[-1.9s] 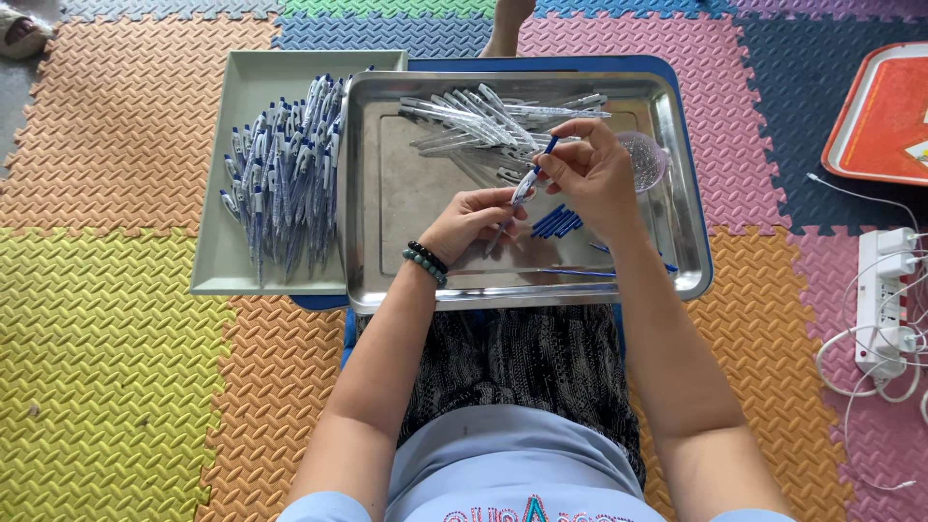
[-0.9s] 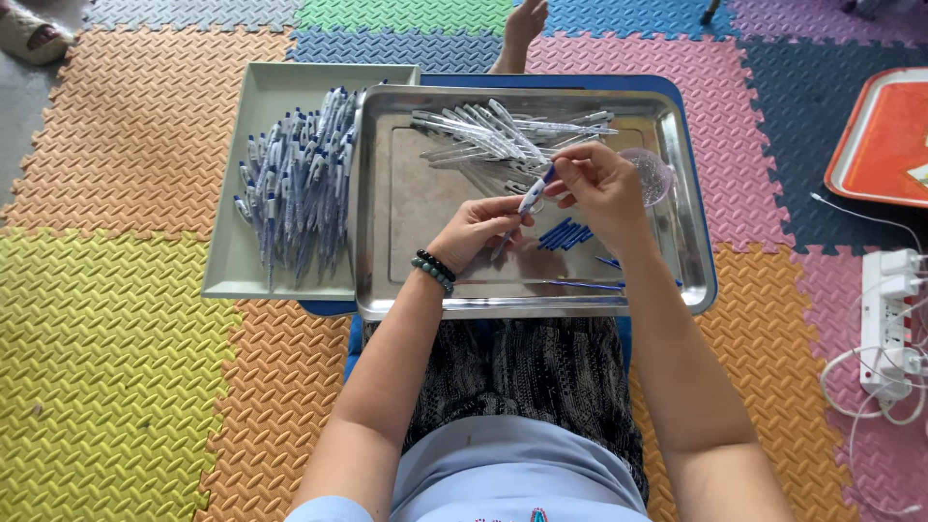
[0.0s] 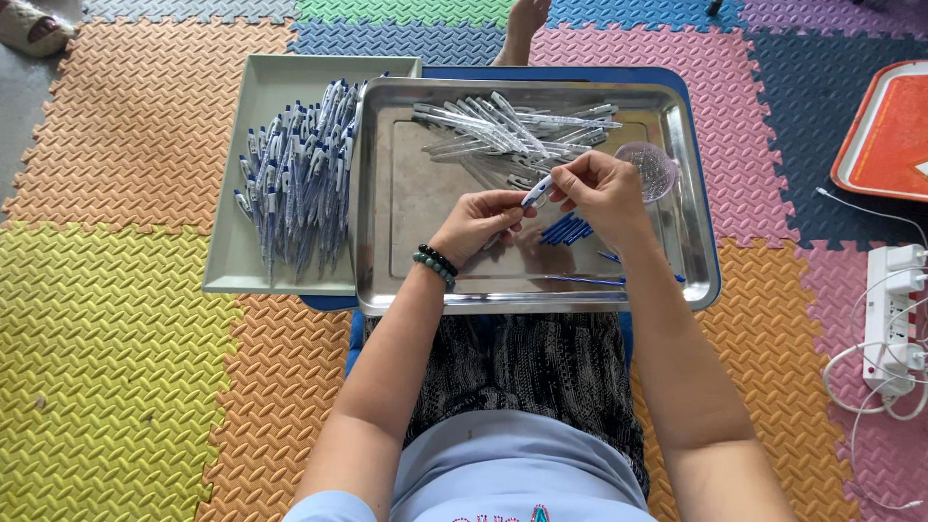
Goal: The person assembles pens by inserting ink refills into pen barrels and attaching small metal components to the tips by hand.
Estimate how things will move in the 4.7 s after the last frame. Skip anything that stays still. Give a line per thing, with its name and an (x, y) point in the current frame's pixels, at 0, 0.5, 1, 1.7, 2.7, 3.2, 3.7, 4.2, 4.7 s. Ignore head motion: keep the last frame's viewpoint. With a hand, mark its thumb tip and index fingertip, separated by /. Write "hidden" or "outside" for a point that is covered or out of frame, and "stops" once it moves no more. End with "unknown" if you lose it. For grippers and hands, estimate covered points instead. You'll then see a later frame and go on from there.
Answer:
clear pen barrel with white clip: hidden hidden (493, 189) (493, 189) (497, 207) (509, 182) (496, 186) (498, 189) (501, 191)
left hand: (522, 214)/(528, 194) (522, 211)/(530, 191) (431, 166)/(419, 129) (346, 169)/(342, 146) (491, 203)/(487, 202) (509, 185)/(510, 172) (496, 179)/(499, 173) (498, 183)/(501, 176) (500, 183)/(507, 176)
right hand: (552, 170)/(556, 177) (566, 163)/(562, 163) (543, 241)/(541, 236) (601, 211)/(600, 208) (630, 178)/(631, 174) (641, 168)/(640, 161) (641, 164)/(641, 160) (609, 175)/(614, 168) (595, 210)/(597, 205)

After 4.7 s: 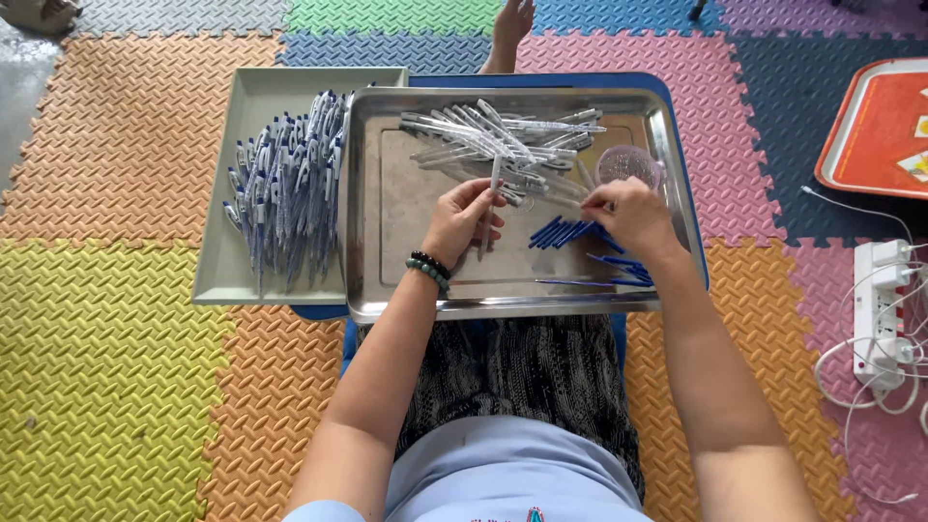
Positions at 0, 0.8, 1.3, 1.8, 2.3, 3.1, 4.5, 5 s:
left hand: (491, 189)/(497, 182) (494, 193)/(502, 186) (494, 195)/(502, 188) (497, 196)/(504, 189) (515, 207)/(510, 195) (514, 207)/(512, 198) (499, 188)/(515, 194) (501, 191)/(518, 197)
right hand: (586, 214)/(588, 208) (621, 184)/(621, 180) (613, 186)/(616, 182) (631, 165)/(634, 153) (536, 194)/(542, 179) (578, 178)/(580, 173) (549, 221)/(547, 214) (576, 276)/(581, 272)

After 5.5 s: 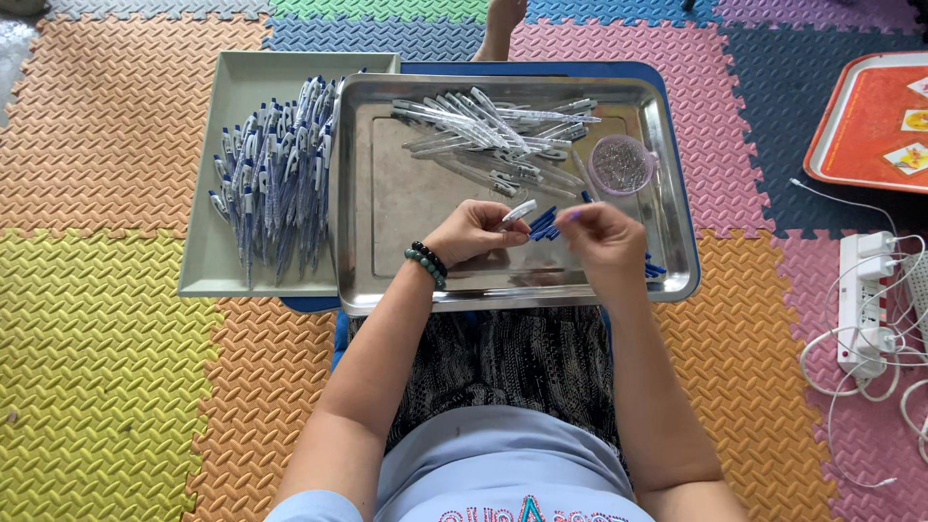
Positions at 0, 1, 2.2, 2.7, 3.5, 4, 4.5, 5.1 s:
clear pen barrel with white clip: (508, 220) (514, 220) (497, 201) (506, 211) (514, 211) stops
thin blue ink refill: (560, 220) (562, 191) hidden hidden hidden hidden hidden hidden
left hand: (529, 247)/(528, 232) (520, 207)/(526, 226) (496, 189)/(514, 198) (506, 202)/(521, 198) stops
right hand: (554, 215)/(557, 220) (565, 183)/(587, 165) (541, 212)/(544, 207) (564, 172)/(571, 158) (552, 170)/(566, 169) (546, 173)/(551, 169) (539, 175)/(546, 175) (535, 178)/(536, 183)

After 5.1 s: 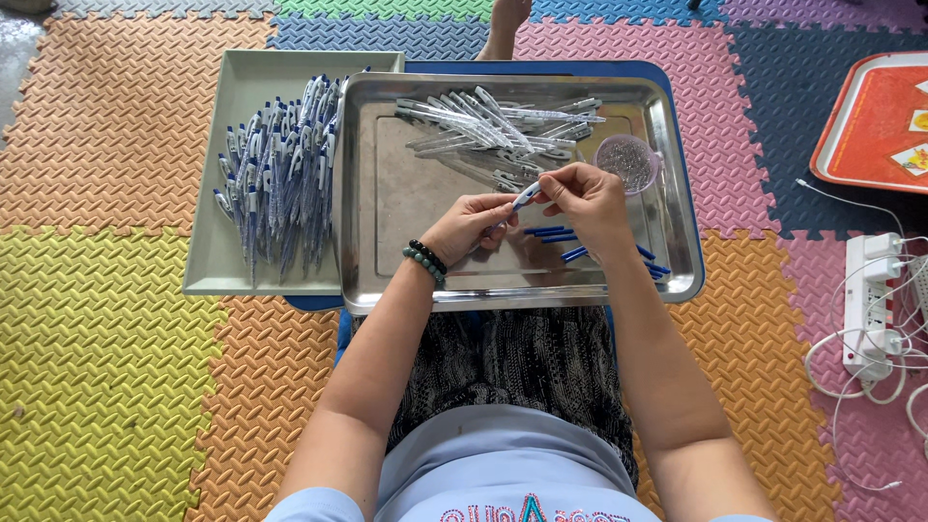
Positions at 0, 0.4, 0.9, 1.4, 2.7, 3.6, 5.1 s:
clear pen barrel with white clip: (481, 173) (481, 173) (481, 173) (481, 173) (516, 173) (525, 193) (464, 161)
left hand: (510, 207)/(524, 197) (505, 204)/(514, 188) (320, 165)/(313, 145) (358, 151)/(357, 134) (504, 185)/(513, 171) (519, 205)/(527, 189) (459, 153)/(470, 150)
right hand: (538, 176)/(540, 181) (553, 173)/(555, 161) (593, 191)/(597, 188) (613, 195)/(614, 193) (612, 161)/(610, 135) (573, 178)/(576, 169) (529, 201)/(525, 175)

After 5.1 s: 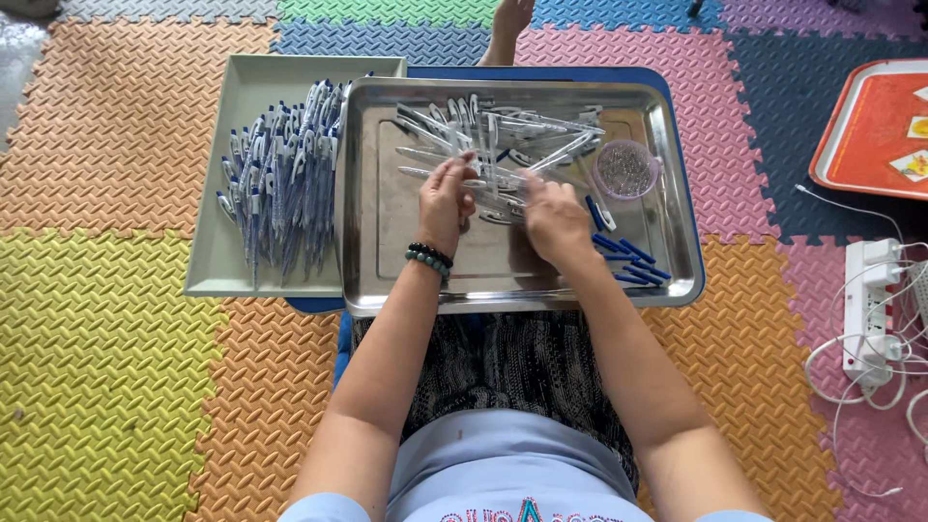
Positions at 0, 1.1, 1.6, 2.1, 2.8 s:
clear pen barrel with white clip: (467, 164) (520, 197) (528, 225) stops
thin blue ink refill: hidden (579, 200) (602, 196) (587, 203) hidden
left hand: (461, 156)/(472, 154) (528, 213)/(534, 202) (529, 222)/(545, 221) (536, 221)/(541, 243) (529, 214)/(536, 234)
right hand: (530, 204)/(526, 178) (612, 192)/(610, 186) (647, 182)/(670, 174) (625, 184)/(639, 175) (557, 203)/(560, 200)

